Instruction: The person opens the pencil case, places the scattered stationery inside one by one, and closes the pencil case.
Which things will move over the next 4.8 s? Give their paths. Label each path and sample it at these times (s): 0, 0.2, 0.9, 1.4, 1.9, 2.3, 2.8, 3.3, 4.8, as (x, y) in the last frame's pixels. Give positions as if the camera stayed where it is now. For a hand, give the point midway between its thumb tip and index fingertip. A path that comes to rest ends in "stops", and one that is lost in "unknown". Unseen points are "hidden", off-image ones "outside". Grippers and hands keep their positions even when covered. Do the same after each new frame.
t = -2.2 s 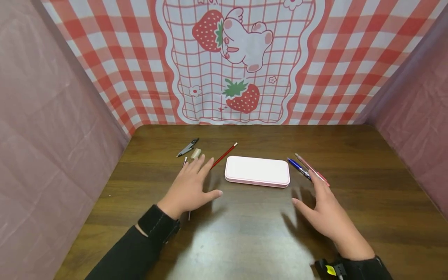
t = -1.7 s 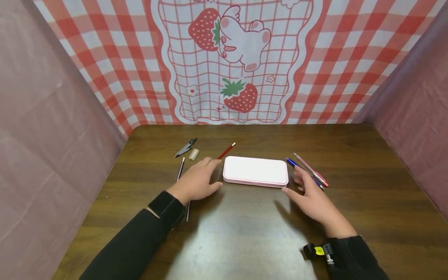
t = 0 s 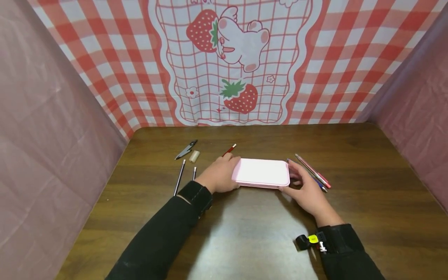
pink pencil case: (259, 173) (259, 173) (256, 181) (258, 188) (258, 191) (257, 191) (256, 192) (252, 195) (248, 194)
left hand: (244, 170) (243, 171) (239, 179) (239, 186) (252, 191) (253, 192) (252, 191) (247, 189) (226, 162)
right hand: (287, 173) (287, 172) (280, 181) (278, 188) (277, 190) (277, 189) (276, 190) (275, 193) (274, 206)

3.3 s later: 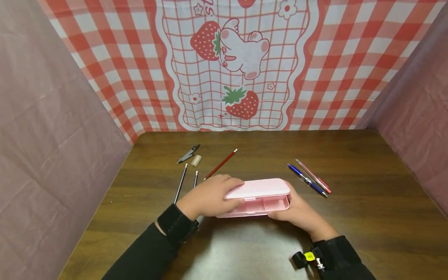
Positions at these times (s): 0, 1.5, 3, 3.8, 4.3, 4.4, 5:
left hand: (247, 192) (227, 165) (222, 174) (221, 172) (221, 172) (221, 172) (217, 170)
right hand: (275, 196) (274, 209) (275, 212) (275, 207) stops

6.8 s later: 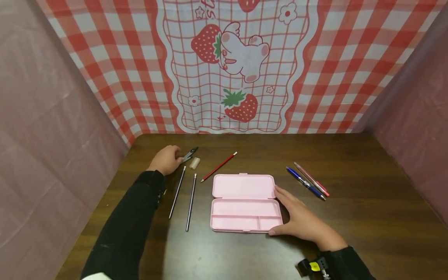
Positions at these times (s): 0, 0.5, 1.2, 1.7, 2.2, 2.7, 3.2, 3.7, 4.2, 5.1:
gray drawing compass: (188, 156) (188, 156) (187, 156) (188, 155) (195, 157) (211, 162) (216, 168) (231, 191) (238, 206) (238, 216)
left hand: (186, 154) (187, 158) (186, 159) (187, 158) (195, 160) (211, 167) (216, 173) (227, 193) (233, 206) (234, 214)

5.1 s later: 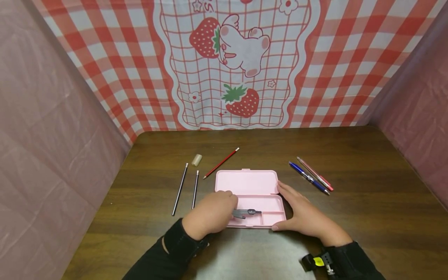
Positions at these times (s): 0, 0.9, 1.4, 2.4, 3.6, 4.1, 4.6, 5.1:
left hand: (237, 211) (238, 212) (237, 214) (232, 207) (185, 184) (185, 185) (181, 189) (181, 187)

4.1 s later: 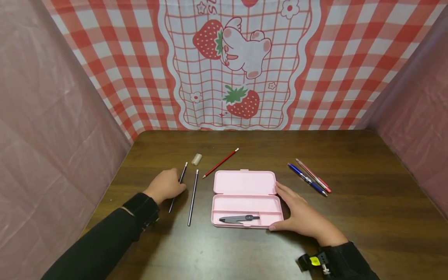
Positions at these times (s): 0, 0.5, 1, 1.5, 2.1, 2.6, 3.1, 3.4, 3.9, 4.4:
dark striped pencil: (178, 187) (177, 187) (177, 185) (184, 179) (208, 169) (222, 178) (232, 183) (241, 189) (247, 193) (245, 199)
left hand: (185, 184) (181, 188) (181, 185) (190, 176) (214, 168) (227, 177) (237, 181) (243, 187) (248, 192) (246, 194)

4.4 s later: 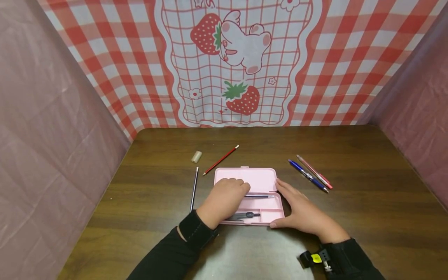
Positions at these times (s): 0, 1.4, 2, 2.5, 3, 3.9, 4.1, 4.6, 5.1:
dark striped pencil: (193, 194) (193, 194) (193, 194) (193, 194) (193, 194) (191, 193) (190, 193) (194, 185) (220, 187)
left hand: (247, 191) (246, 196) (240, 191) (220, 183) (201, 185) (195, 193) (193, 193) (200, 187) (220, 187)

